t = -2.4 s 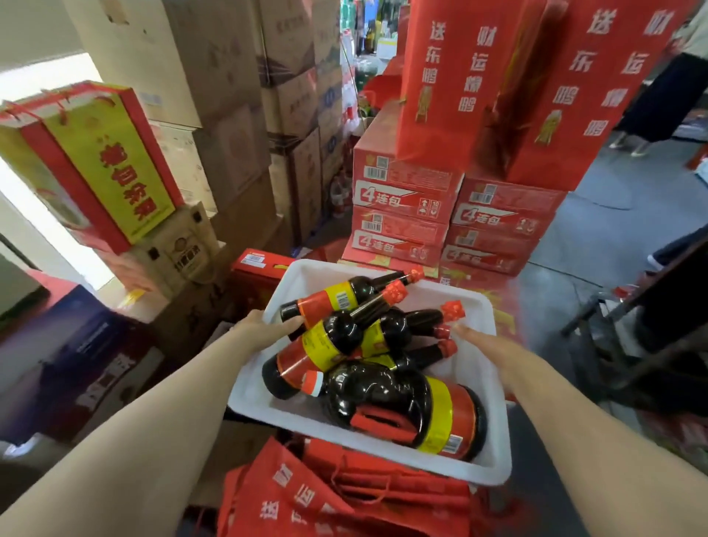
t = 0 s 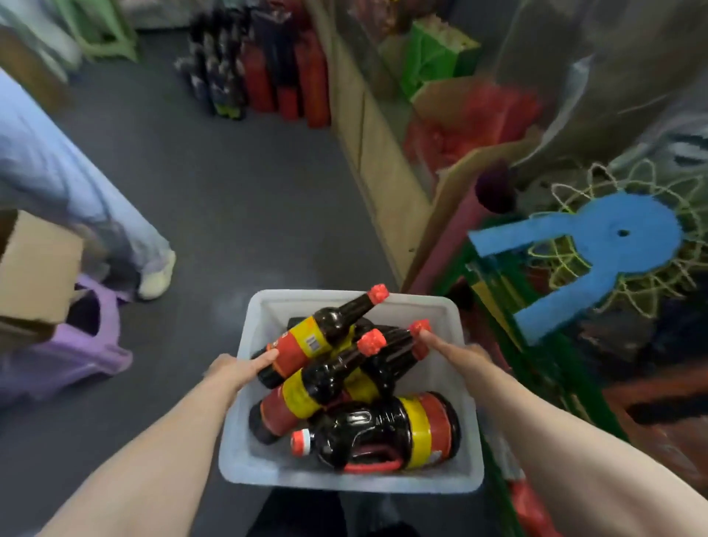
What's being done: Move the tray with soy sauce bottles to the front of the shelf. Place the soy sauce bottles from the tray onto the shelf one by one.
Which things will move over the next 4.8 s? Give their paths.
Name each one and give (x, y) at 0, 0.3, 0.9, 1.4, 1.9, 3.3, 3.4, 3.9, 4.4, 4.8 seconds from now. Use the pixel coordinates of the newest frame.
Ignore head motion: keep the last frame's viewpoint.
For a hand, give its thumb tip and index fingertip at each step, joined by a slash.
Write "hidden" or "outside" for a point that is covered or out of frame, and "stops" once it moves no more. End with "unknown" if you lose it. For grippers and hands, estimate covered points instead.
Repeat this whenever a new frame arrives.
white plastic tray: (352, 390) (315, 301) (260, 159) (219, 74) (171, 11) outside outside outside outside outside
large soy sauce bottle with red handle: (382, 434) (344, 333) (288, 182) (247, 98) (199, 32) outside outside outside outside outside
slim soy sauce bottle with red cap: (310, 389) (276, 297) (229, 149) (189, 63) outside outside outside outside outside outside
slim soy sauce bottle with red cap: (315, 334) (276, 256) (223, 125) (186, 50) outside outside outside outside outside outside
left hand: (277, 348)/(237, 369) (247, 269)/(214, 294) (202, 123)/(176, 153) (168, 49)/(151, 74) (130, 3)/(118, 8) outside outside outside outside outside
right hand: (415, 330)/(439, 354) (393, 237)/(371, 211) (322, 118)/(301, 128) unknown

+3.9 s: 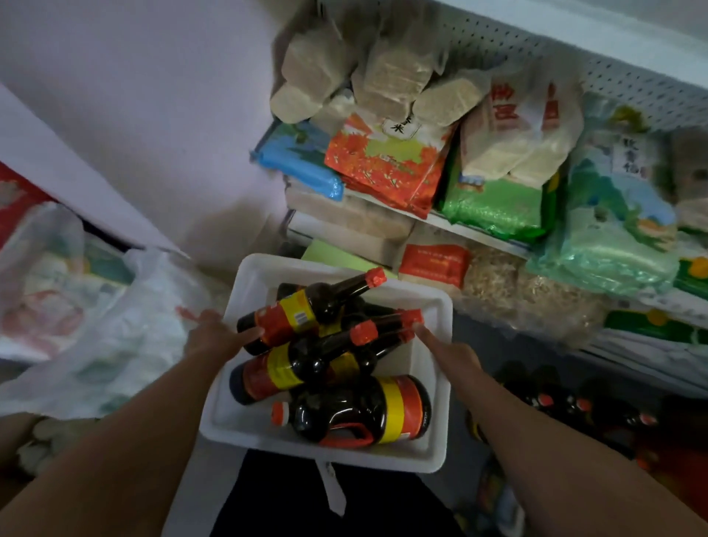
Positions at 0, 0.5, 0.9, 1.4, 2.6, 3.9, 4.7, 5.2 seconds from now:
white plastic tray: (330, 361) (336, 285) stops
large soy sauce bottle with red handle: (357, 412) (351, 320) (345, 317) (345, 313) (371, 301) (392, 294) (392, 275) (427, 209)
slim soy sauce bottle with red cap: (297, 363) (305, 236) (307, 239) (307, 237) (315, 271) stops
slim soy sauce bottle with red cap: (304, 310) (319, 248) (320, 251) (320, 246) (316, 251) stops
left hand: (268, 330)/(226, 330) (286, 256)/(259, 266) (288, 254)/(257, 261) (292, 254)/(257, 257) (359, 278)/(355, 277) (430, 253)/(419, 258) (418, 205)/(410, 212) (433, 198)/(424, 178)
right hand: (414, 321)/(437, 354) (403, 259)/(429, 296) (398, 267)/(411, 296) (394, 269)/(414, 291) (414, 315)/(422, 311) (411, 301)/(405, 307) (420, 257)/(405, 271) (488, 171)/(455, 203)

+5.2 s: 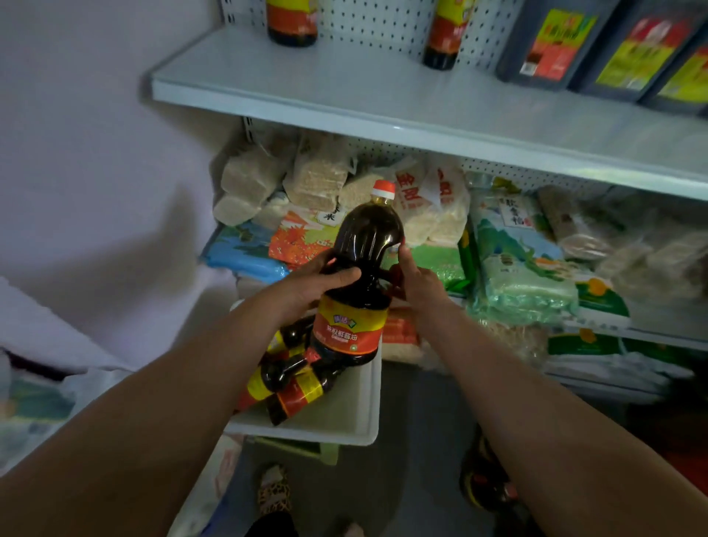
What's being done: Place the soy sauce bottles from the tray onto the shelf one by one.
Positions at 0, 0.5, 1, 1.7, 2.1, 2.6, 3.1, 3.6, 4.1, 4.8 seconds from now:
large soy sauce bottle with red handle: (358, 282) (369, 190) (357, 32) outside outside outside outside outside outside outside
left hand: (359, 273)/(351, 258) (387, 180)/(367, 165) (375, 7)/(356, 25) (378, 13)/outside outside outside outside outside outside (317, 38)/(290, 30)
right hand: (399, 245)/(381, 273) (396, 144)/(403, 162) (363, 72)/(386, 54) (374, 57)/(388, 11) (364, 38)/(380, 6) (359, 16)/outside (357, 12)/outside outside (359, 12)/outside (366, 45)/(395, 38)

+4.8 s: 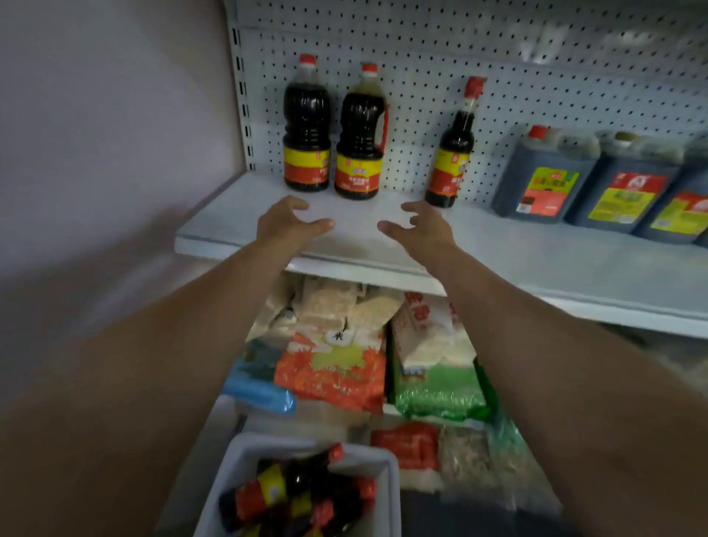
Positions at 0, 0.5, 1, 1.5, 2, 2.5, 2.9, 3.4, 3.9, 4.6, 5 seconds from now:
slim soy sauce bottle with red cap: (293, 528) (293, 528) (293, 528) (271, 532) (283, 525) (285, 520) (339, 442) (447, 273) (491, 195) (500, 172) (494, 160)
left hand: (333, 217)/(307, 206) (316, 405)/(298, 389) (329, 515)/(306, 507) (326, 527)/(309, 517) (308, 531)/(301, 517) (311, 449)/(308, 446) (366, 342)/(365, 346) (454, 291)/(435, 253) (491, 222)/(471, 198) (496, 196)/(478, 178) (491, 180)/(470, 182)
right hand: (378, 221)/(403, 208) (360, 402)/(383, 385) (368, 517)/(388, 512) (372, 535)/outside (372, 536)/(400, 521) (330, 531)/(334, 509) (341, 494)/(340, 448) (422, 314)/(444, 296) (487, 254)/(495, 223) (487, 218)/(495, 197) (486, 201)/(489, 194)

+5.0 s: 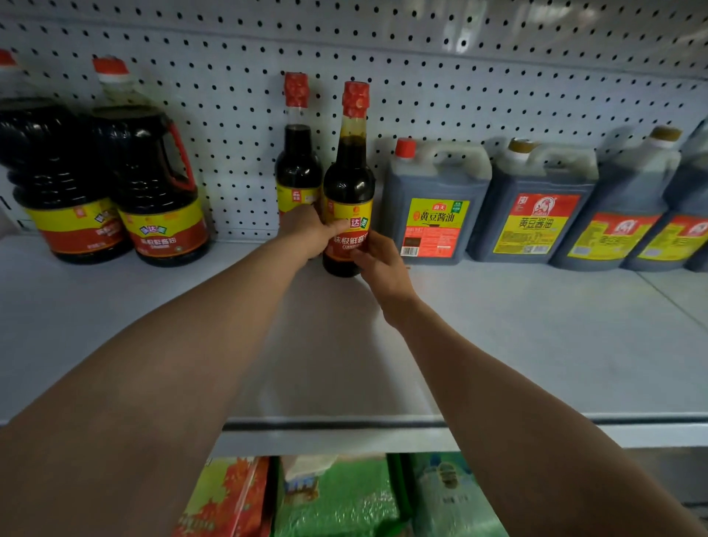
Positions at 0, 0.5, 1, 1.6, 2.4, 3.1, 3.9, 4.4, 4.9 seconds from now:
left hand: (352, 220)/(331, 222) (345, 206)/(327, 218) (299, 250)/(285, 242) (52, 536)/(49, 468) outside outside outside outside outside
right hand: (346, 253)/(359, 236) (362, 221)/(360, 222) (331, 266)/(343, 248) (131, 536)/(178, 443) outside outside outside outside outside

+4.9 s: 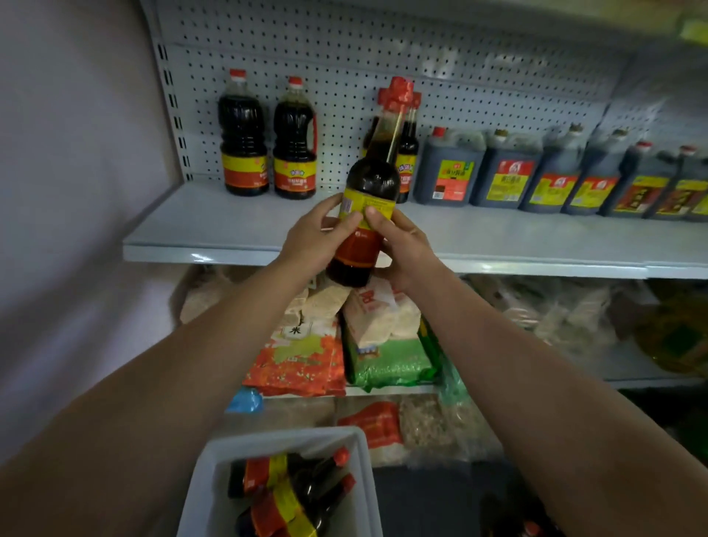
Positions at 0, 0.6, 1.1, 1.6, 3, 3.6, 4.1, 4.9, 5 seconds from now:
slim soy sauce bottle with red cap: (368, 197) (375, 175) (380, 175) (383, 171) (380, 155) (379, 156) (379, 156) hidden hidden
left hand: (361, 209)/(349, 194) (383, 204)/(370, 185) (376, 202)/(363, 190) (363, 194)/(365, 186) (378, 189)/(365, 170) (365, 196)/(347, 177) (343, 260)/(327, 241) (326, 422)/(313, 417) (329, 435)/(316, 431)
right hand: (361, 213)/(364, 208) (403, 181)/(385, 187) (391, 197)/(388, 191) (378, 206)/(389, 189) (383, 184)/(384, 176) (384, 195)/(397, 183) (373, 256)/(382, 234) (366, 441)/(371, 442) (366, 454)/(376, 457)

